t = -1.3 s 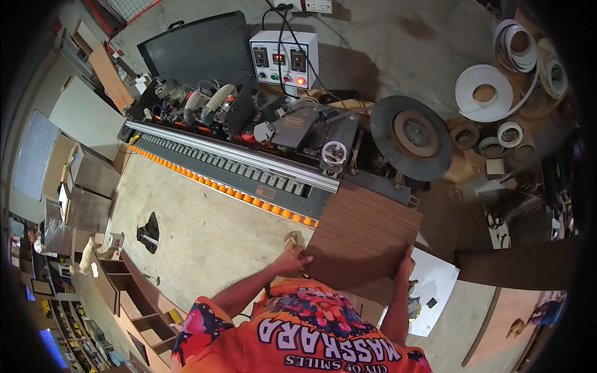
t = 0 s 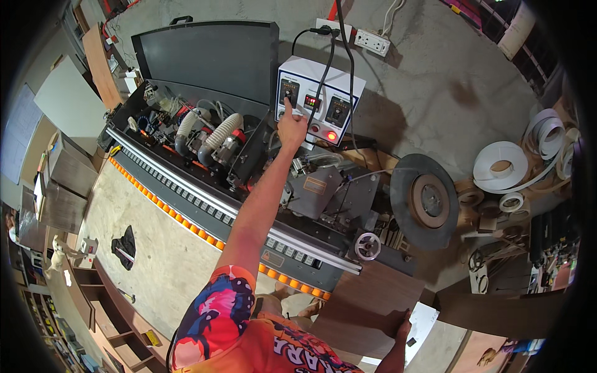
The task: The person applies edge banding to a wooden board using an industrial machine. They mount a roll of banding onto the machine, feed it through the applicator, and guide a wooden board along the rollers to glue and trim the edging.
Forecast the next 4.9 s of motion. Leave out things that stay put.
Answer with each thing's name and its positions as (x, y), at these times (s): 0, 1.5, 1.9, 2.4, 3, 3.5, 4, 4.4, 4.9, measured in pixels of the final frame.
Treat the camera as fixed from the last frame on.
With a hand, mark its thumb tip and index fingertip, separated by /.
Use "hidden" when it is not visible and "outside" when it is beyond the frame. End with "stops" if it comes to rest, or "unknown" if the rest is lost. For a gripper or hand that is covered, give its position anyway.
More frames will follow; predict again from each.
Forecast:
left hand: (305, 119)/(284, 103) (279, 121)/(281, 112) (285, 116)/(282, 102) (293, 108)/(282, 94) (329, 120)/(296, 98) (327, 115)/(298, 92) (327, 115)/(300, 93) (316, 134)/(289, 122) (320, 136)/(296, 122)

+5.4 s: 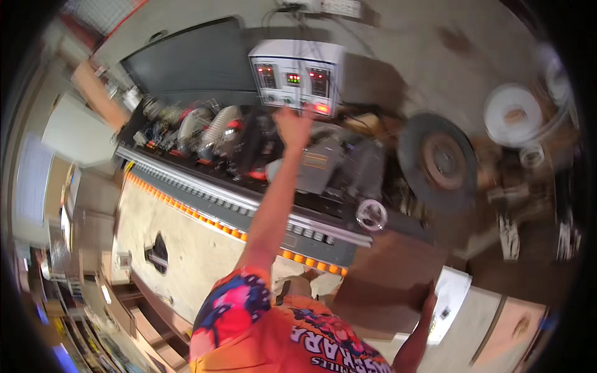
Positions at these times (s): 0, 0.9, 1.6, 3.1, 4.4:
brown wooden board: (387, 282) (382, 273) (381, 274) (379, 279) (380, 264)
left hand: (313, 110)/(289, 103) (352, 188)/(352, 186) (343, 190)/(344, 185) (405, 211)/(404, 206) (335, 270)/(326, 273)
right hand: (432, 283)/(428, 281) (426, 282)/(415, 293) (425, 282)/(417, 291) (428, 277)/(420, 284) (412, 269)/(432, 254)

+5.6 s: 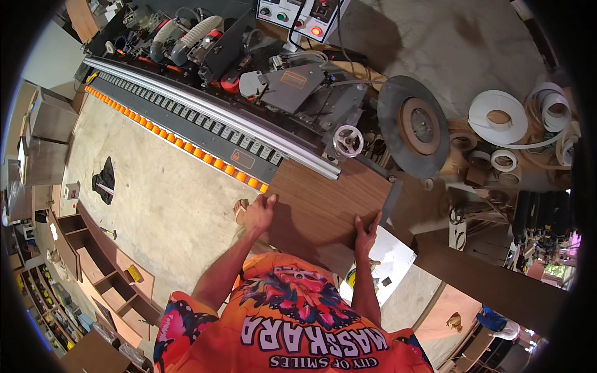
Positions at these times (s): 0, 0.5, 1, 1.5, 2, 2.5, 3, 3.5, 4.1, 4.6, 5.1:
brown wooden board: (324, 207) (321, 205) (319, 207) (309, 196) (297, 191) (282, 191) (271, 189) (254, 184) (241, 179) (230, 173) (223, 167)
left hand: (275, 195)/(264, 200) (271, 196)/(258, 197) (266, 194)/(255, 195) (257, 187)/(247, 191) (248, 181)/(240, 188) (238, 174)/(230, 180) (221, 172)/(209, 171) (248, 216)/(246, 229) (235, 214)/(236, 219) (224, 207)/(226, 212) (216, 201)/(217, 215)
right hand: (357, 219)/(380, 213) (355, 219)/(378, 212) (352, 218)/(376, 211) (343, 212)/(368, 206) (337, 208)/(361, 201) (332, 204)/(352, 194) (297, 248)/(329, 221) (286, 248)/(315, 214) (275, 240)/(298, 207) (266, 239)/(287, 208) (250, 234)/(276, 202)

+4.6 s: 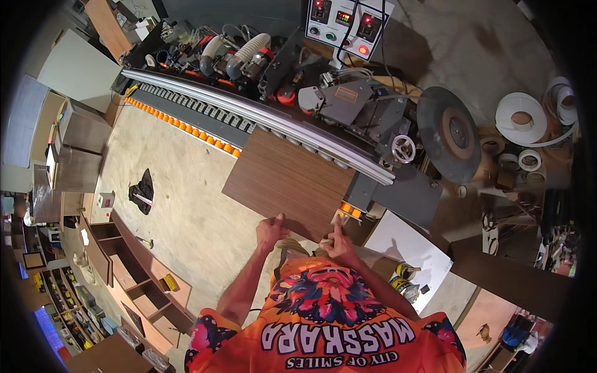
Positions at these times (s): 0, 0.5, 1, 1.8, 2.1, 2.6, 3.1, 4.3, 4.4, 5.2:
brown wooden board: (287, 183) (280, 177) (269, 173) (252, 164) (246, 160) (240, 154) (230, 152) (208, 140) (207, 140) (196, 136)
left hand: (281, 214)/(281, 220) (273, 209)/(273, 223) (263, 205)/(264, 221) (246, 198)/(248, 209) (242, 194)/(243, 201) (239, 196)/(244, 203) (228, 189)/(235, 199) (207, 172)/(214, 181) (205, 171)/(212, 180) (193, 164)/(200, 172)
right hand: (321, 245)/(342, 214) (306, 241)/(332, 209) (295, 236)/(322, 206) (275, 221)/(292, 200) (246, 154)/(253, 150) (241, 183)/(243, 162) (236, 181)/(236, 160) (214, 166)/(214, 146) (212, 165)/(212, 145) (198, 158)/(199, 139)

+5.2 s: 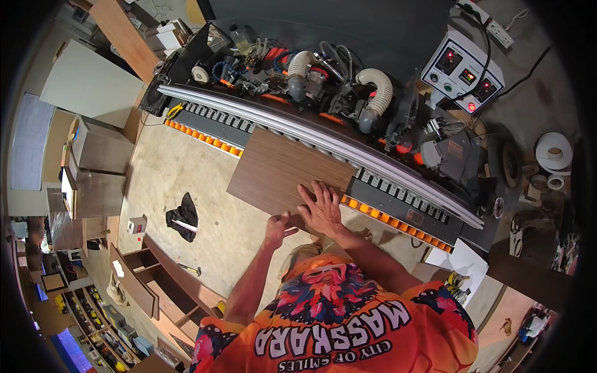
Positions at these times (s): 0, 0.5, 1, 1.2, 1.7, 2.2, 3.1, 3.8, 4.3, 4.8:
brown wooden board: (289, 179) (281, 175) (273, 171) (268, 169) (258, 165) (251, 161) (238, 157) (227, 149) (218, 144) (215, 147)
left hand: (288, 211)/(292, 217) (277, 206)/(282, 211) (267, 199)/(274, 205) (262, 197)/(269, 203) (252, 192)/(260, 197) (244, 189)/(251, 194) (228, 184)/(236, 191) (209, 182)/(212, 197) (155, 127)/(160, 132) (153, 106)/(160, 103)

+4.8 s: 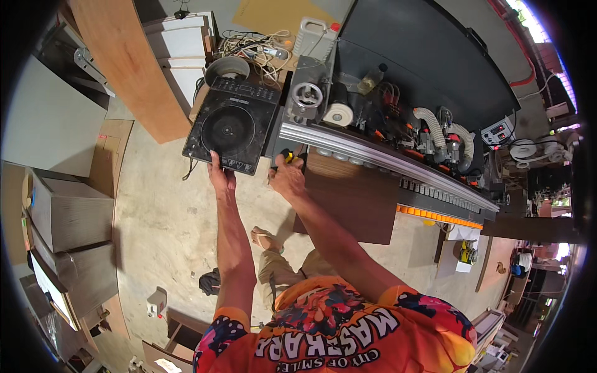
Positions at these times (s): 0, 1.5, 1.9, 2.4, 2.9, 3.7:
brown wooden board: (349, 198) (349, 198) (349, 198) (349, 198) (272, 181) (259, 168)
black portable induction cooktop: (230, 126) (221, 62) (223, 71) stops
yellow-handled pliers: (287, 157) (231, 99) (228, 66) (217, 67) stops
left hand: (211, 151)/(215, 145) (201, 67)/(207, 70) (200, 68)/(207, 76) (182, 143)/(182, 150) (224, 165)/(229, 174) (213, 157)/(214, 168)
right hand: (270, 171)/(278, 160) (221, 111)/(242, 108) (221, 81)/(239, 71) (280, 178)/(292, 181) (330, 207)/(336, 222) (308, 201)/(318, 215)

